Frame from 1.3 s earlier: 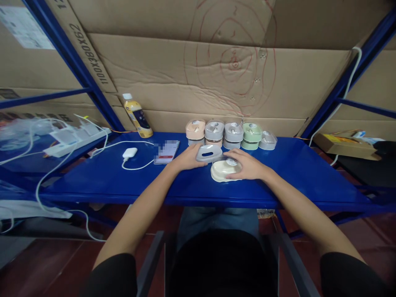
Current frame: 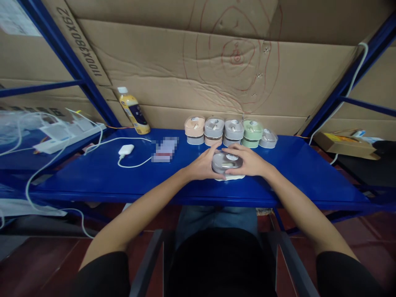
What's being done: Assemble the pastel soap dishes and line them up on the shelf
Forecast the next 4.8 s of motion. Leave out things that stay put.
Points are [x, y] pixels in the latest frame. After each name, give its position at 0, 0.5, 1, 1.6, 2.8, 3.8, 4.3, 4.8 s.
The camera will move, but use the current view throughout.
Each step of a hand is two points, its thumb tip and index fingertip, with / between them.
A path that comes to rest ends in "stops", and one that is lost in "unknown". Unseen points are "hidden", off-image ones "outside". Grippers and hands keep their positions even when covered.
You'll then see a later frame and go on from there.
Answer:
gray soap dish tray: [227, 164] [227, 166] [226, 166] [227, 166] [285, 140] stops
clear soap dish lid: [228, 160] [228, 163] [227, 162] [227, 163] [285, 138] stops
gray soap dish tray: [268, 139] [268, 139] [268, 139] [268, 139] [268, 139] [270, 158] [226, 161] [230, 162]
clear soap dish lid: [269, 134] [269, 134] [269, 134] [269, 134] [269, 134] [270, 154] [226, 158] [254, 147]
left hand: [226, 180]/[223, 143] [227, 184]/[224, 144] [224, 181]/[222, 145] [224, 178]/[223, 152] [222, 171]/[222, 161] [227, 162]/[226, 157] [225, 177]/[228, 146] [227, 172]/[230, 163]
right hand: [225, 174]/[219, 151] [225, 178]/[216, 154] [225, 179]/[218, 153] [226, 177]/[222, 153] [288, 134]/[294, 136] [256, 156]/[267, 149] [224, 173]/[220, 150] [247, 152]/[250, 149]

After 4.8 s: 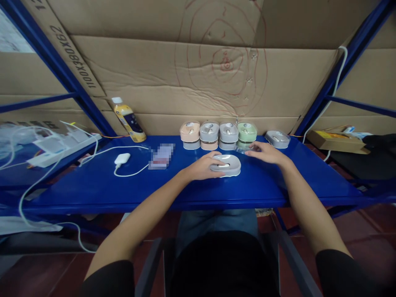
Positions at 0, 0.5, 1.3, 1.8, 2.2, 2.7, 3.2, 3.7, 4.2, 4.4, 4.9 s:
gray soap dish tray: [225, 165] [213, 152] [227, 167] [229, 166] [228, 167] [267, 163] [261, 142] hidden hidden hidden [264, 139]
clear soap dish lid: [249, 148] [245, 154] [248, 149] [230, 161] [228, 163] [268, 159] [261, 138] hidden hidden hidden [263, 136]
green soap dish: [247, 133] [247, 133] [247, 133] [247, 133] [247, 133] [247, 133] [247, 133] [247, 133] [252, 126] [237, 131] [221, 162]
clear soap dish lid: [247, 128] [247, 128] [247, 128] [247, 128] [247, 128] [247, 128] [247, 128] [247, 128] [253, 122] [239, 126] [222, 158]
left hand: [225, 175]/[227, 166] [213, 155]/[211, 155] [224, 179]/[226, 158] [227, 182]/[222, 146] [227, 182]/[223, 147] [225, 173]/[223, 152] [224, 170]/[222, 153] [224, 169]/[222, 155] [223, 168]/[221, 151] [219, 160]/[213, 139] [221, 173]/[217, 148]
right hand: [244, 154]/[247, 151] [244, 164]/[245, 151] [243, 158]/[247, 146] [231, 176]/[226, 152] [229, 176]/[222, 156] [263, 164]/[270, 152] [262, 134]/[266, 134] [247, 132]/[255, 123] [249, 129]/[258, 118] [241, 138]/[243, 121] [229, 176]/[220, 151]

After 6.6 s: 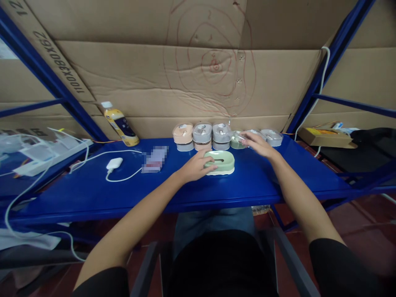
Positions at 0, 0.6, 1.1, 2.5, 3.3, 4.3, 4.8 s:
green soap dish: [220, 163] [219, 162] [220, 163] [221, 163] [272, 129] stops
clear soap dish lid: [243, 138] [232, 146] [226, 149] [221, 160] [272, 124] stops
gray soap dish: [222, 134] [222, 134] [222, 134] [222, 134] [222, 134] [222, 134] [218, 155]
clear soap dish lid: [222, 129] [222, 129] [222, 129] [222, 129] [222, 129] [222, 130] [218, 150]
left hand: [216, 167]/[215, 164] [220, 169]/[214, 149] [220, 170]/[214, 147] [220, 174]/[217, 153] [212, 157]/[208, 144] [211, 158]/[208, 147] [211, 159]/[211, 147]
right hand: [241, 141]/[237, 138] [230, 154]/[227, 144] [228, 157]/[225, 145] [227, 175]/[215, 153] [266, 131]/[280, 121] [220, 145]/[220, 128] [232, 167]/[217, 145]

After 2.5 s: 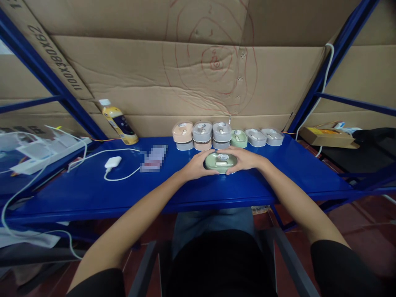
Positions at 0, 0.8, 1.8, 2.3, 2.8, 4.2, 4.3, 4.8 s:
green soap dish: [221, 163] [272, 128] [276, 130] stops
clear soap dish lid: [221, 159] [272, 124] [276, 125] stops
gray soap dish: [222, 133] [222, 133] [222, 133] [218, 155] [219, 161] [221, 165] stops
clear soap dish lid: [222, 128] [222, 128] [222, 129] [218, 150] [220, 157] [240, 139] [240, 139] [227, 147]
left hand: [219, 174]/[217, 152] [212, 157]/[207, 143] [211, 157]/[208, 147] [210, 158]/[211, 146] [220, 175]/[216, 147] [218, 175]/[218, 156] [218, 176]/[218, 154] [218, 178]/[216, 146]
right hand: [226, 175]/[215, 153] [266, 130]/[280, 120] [219, 144]/[219, 126] [232, 166]/[217, 144] [218, 169]/[213, 148] [231, 144]/[233, 138] [230, 145]/[233, 138] [224, 157]/[223, 142]

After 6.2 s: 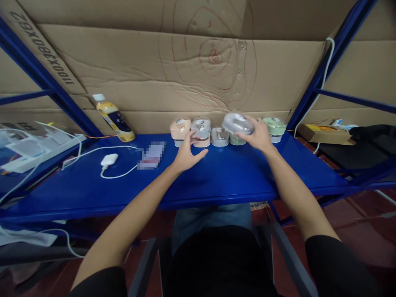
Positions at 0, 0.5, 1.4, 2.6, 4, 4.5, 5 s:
gray soap dish: [238, 125] [253, 127] [254, 126] [258, 127] stops
clear soap dish lid: [238, 121] [253, 122] [254, 122] [257, 123] stops
gray soap dish tray: [201, 130] [201, 130] [203, 129] [217, 158] [206, 143] [208, 148] [221, 162]
clear soap dish lid: [201, 125] [201, 125] [203, 124] [218, 153] [237, 133] [234, 136] [237, 134]
left hand: [208, 152]/[198, 131] [207, 152]/[203, 137] [207, 138]/[209, 126] [215, 170]/[223, 156] [208, 152]/[207, 146] [209, 157]/[208, 149] [219, 175]/[216, 149]
right hand: [235, 135]/[243, 118] [248, 128]/[259, 121] [251, 126]/[258, 122] [216, 170]/[210, 143] [231, 131]/[234, 130] [228, 135]/[231, 138] [227, 135]/[229, 134]

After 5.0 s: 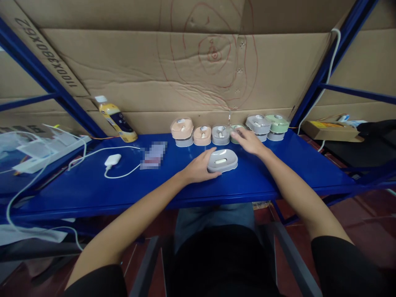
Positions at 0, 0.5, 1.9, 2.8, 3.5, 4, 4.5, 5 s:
gray soap dish tray: [222, 161] [216, 159] [231, 126] [238, 127] [240, 127] [238, 128] [231, 120] [202, 142]
clear soap dish lid: [238, 133] [216, 155] [232, 123] [238, 123] [240, 122] [238, 123] [232, 116] [201, 138]
left hand: [220, 174]/[217, 148] [220, 174]/[211, 140] [207, 151]/[200, 132] [210, 157]/[208, 147] [210, 157]/[208, 151] [210, 157]/[208, 152] [210, 150]/[208, 146] [199, 140]/[200, 140]
right hand: [228, 134]/[230, 133] [210, 169]/[212, 149] [229, 134]/[235, 118] [230, 126]/[246, 120] [219, 144]/[218, 134] [236, 138]/[241, 117] [232, 130]/[233, 111] [210, 150]/[214, 122]

